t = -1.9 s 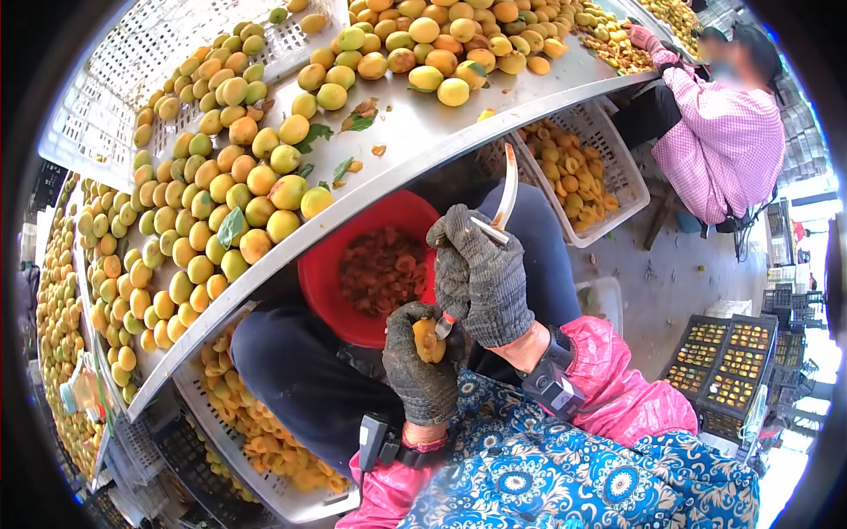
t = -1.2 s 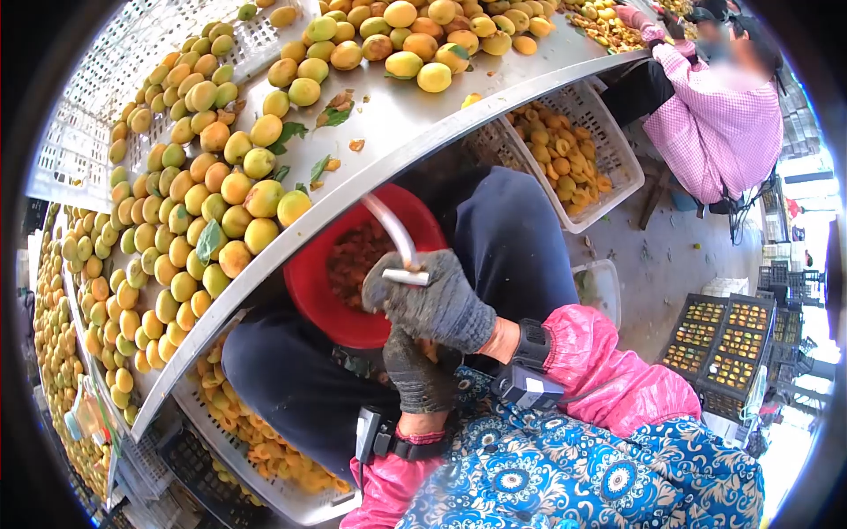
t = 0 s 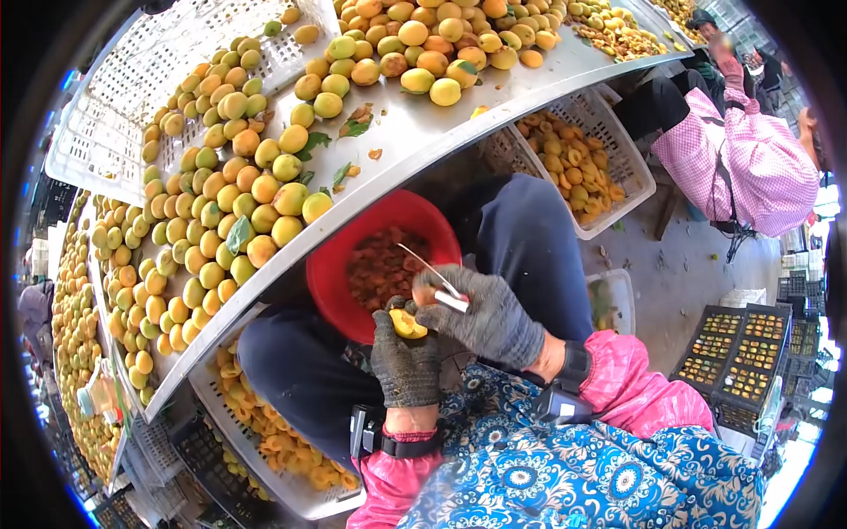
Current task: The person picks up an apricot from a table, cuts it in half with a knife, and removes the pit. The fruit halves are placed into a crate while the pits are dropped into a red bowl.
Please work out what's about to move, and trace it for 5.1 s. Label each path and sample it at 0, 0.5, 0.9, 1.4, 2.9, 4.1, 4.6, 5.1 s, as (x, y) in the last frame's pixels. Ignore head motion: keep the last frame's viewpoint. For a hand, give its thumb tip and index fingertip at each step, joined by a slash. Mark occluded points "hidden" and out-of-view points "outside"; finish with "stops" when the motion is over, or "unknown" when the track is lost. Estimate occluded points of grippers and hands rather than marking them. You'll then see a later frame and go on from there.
curved knife with red handle: (447, 291) (402, 335) (381, 291) (393, 278) (417, 235) (424, 270) (450, 283) (445, 291)
orange apricot half: (406, 323) (379, 330) (245, 390) hidden hidden hidden hidden hidden
yellow-green apricot: (244, 268) (244, 268) (244, 268) (244, 268) (263, 252) (371, 262) (409, 274) (408, 286)
left hand: (377, 311)/(399, 298) (348, 325)/(371, 304) (218, 393)/(223, 368) (209, 293)/(191, 278) (255, 262)/(267, 235) (344, 273)/(379, 241) (405, 287)/(401, 250) (399, 302)/(413, 260)
right hand: (423, 319)/(421, 291) (394, 344)/(385, 323) (365, 331)/(360, 322) (390, 292)/(388, 272) (406, 251)/(402, 231) (427, 297)/(416, 265) (445, 305)/(427, 254) (451, 318)/(433, 283)

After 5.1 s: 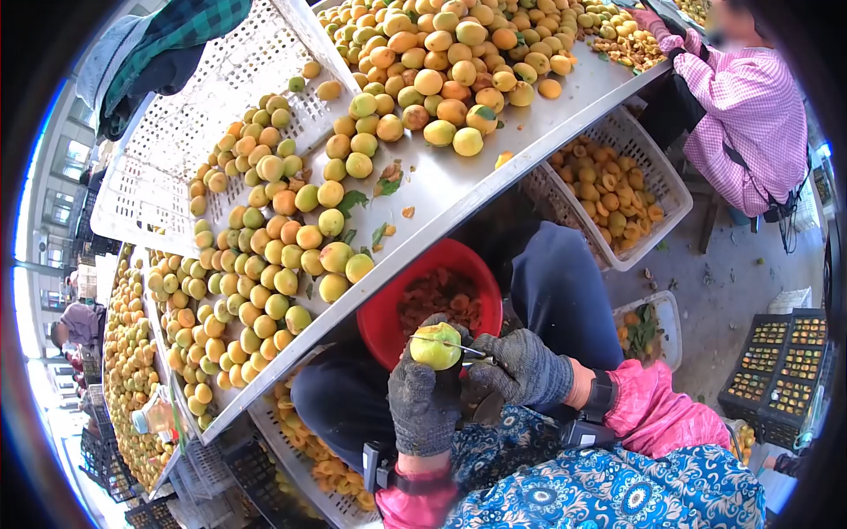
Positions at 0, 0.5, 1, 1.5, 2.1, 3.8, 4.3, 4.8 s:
left hand: (421, 369)/(439, 324) (446, 374)/(426, 338) (452, 374)/(426, 337) (458, 368)/(429, 342) (465, 365)/(424, 336) (462, 334)/(477, 327) unknown
right hand: (473, 375)/(458, 342) (480, 377)/(487, 358) (475, 378)/(485, 361) (474, 389)/(476, 362) (467, 394)/(475, 360) (471, 374)/(481, 363) unknown

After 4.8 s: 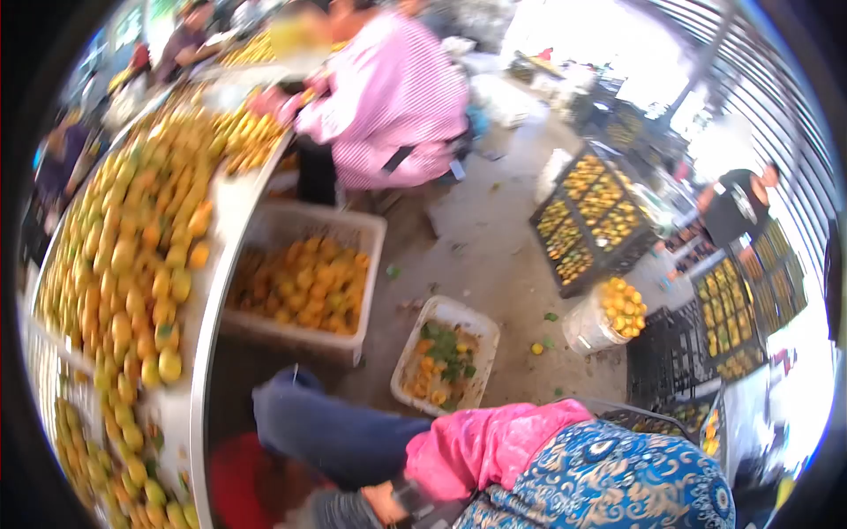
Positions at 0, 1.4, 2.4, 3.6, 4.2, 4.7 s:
curved knife with red handle: hidden outside (292, 528) outside outside hidden

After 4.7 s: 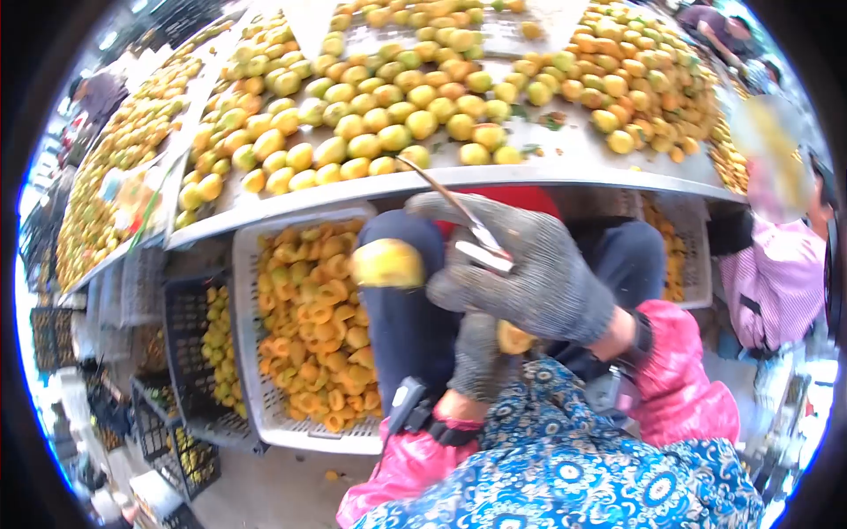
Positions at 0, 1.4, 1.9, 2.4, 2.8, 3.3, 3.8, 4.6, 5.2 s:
curved knife with red handle: (482, 241) (609, 226) (610, 238) (634, 230) (557, 309) (585, 303) (585, 256) (586, 241) (594, 239)
yellow-green apricot: (515, 336) (556, 331) (551, 341) (542, 315) (530, 294) (535, 298) (478, 308) hidden hidden
left hand: (488, 304)/(508, 291) (577, 315)/(562, 294) (544, 298)/(566, 309) (520, 269)/(549, 293) (502, 253)/(527, 274) (494, 263)/(532, 274) (430, 263)/(474, 264) (443, 107)/(429, 94) (442, 130)/(420, 106)
right hand: (445, 277)/(438, 215) (590, 215)/(573, 228) (594, 237)/(582, 252) (612, 223)/(592, 226) (544, 312)/(537, 278) (562, 296)/(568, 278) (573, 276)/(574, 260) (581, 251)/(578, 235) (589, 251)/(578, 244)

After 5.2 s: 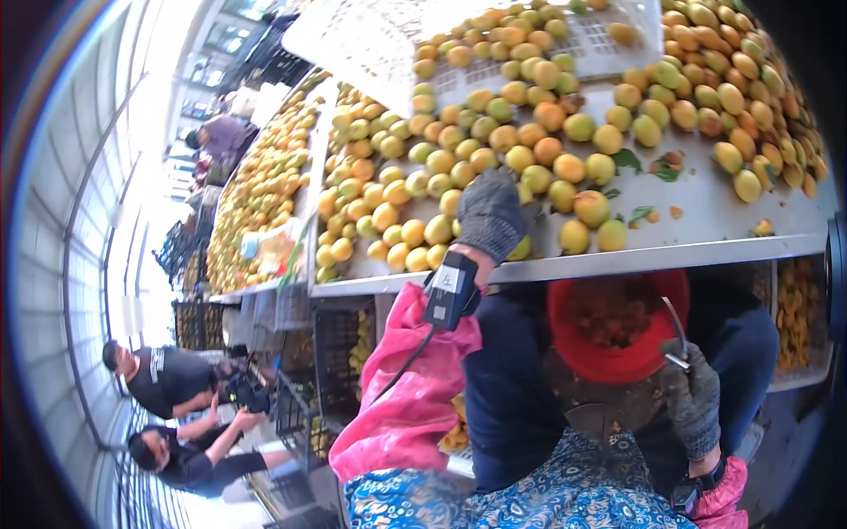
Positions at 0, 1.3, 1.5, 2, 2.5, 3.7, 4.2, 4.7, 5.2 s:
curved knife with red handle: (682, 352) (587, 423) (591, 425) (598, 428) (619, 428) (617, 440) (613, 429) (615, 424) (623, 424)
yellow apricot: hidden (526, 420) (540, 412) (570, 421) (588, 427) (589, 435) (595, 415) (603, 410) (607, 415)
left hand: (536, 207)/(511, 179) (524, 429)/(540, 408) (516, 423)/(554, 399) (555, 438)/(590, 401) (578, 451)/(595, 397) (591, 456)/(599, 418) (604, 429)/(599, 405) (620, 422)/(610, 403) (614, 430)/(615, 412)
right hand: (669, 370)/(665, 353) (578, 444)/(580, 427) (586, 441)/(585, 430) (587, 449)/(593, 408) (611, 451)/(612, 431) (612, 458)/(623, 443) (602, 451)/(620, 431) (607, 450)/(619, 395) (618, 434)/(616, 390)

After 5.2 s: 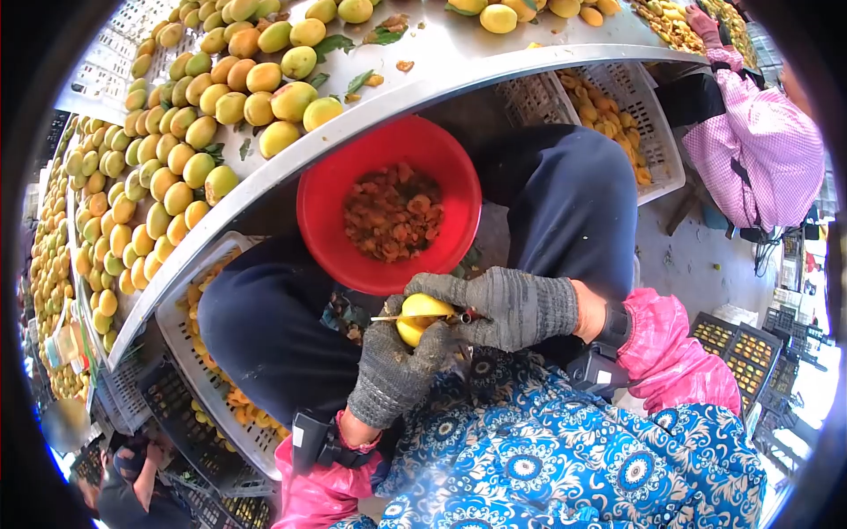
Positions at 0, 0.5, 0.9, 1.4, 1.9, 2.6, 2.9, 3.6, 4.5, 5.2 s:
curved knife with red handle: (450, 317) (434, 359) (544, 272) (494, 290) (467, 241) (449, 248) (483, 196) (435, 287) (423, 218) (421, 220)
yellow apricot: (422, 319) (378, 306) (449, 362) (461, 361) (473, 364) (466, 358) (439, 322) (396, 309) hidden hidden
left hand: (446, 331)/(433, 310) (403, 318)/(394, 287) (470, 370)/(463, 333) (498, 367)/(482, 330) (507, 367)/(494, 346) (491, 353)/(475, 333) (472, 312)/(458, 300) (412, 341)/(375, 309) (193, 413)/(179, 411) (114, 279)/(105, 276)
right hand: (453, 333)/(409, 282) (439, 382)/(392, 310) (539, 283)/(457, 258) (469, 308)/(439, 283) (455, 220)/(444, 262) (441, 212)/(432, 242) (482, 159)/(465, 183) (397, 325)/(394, 303) (417, 254)/(422, 238) (428, 253)/(424, 230)

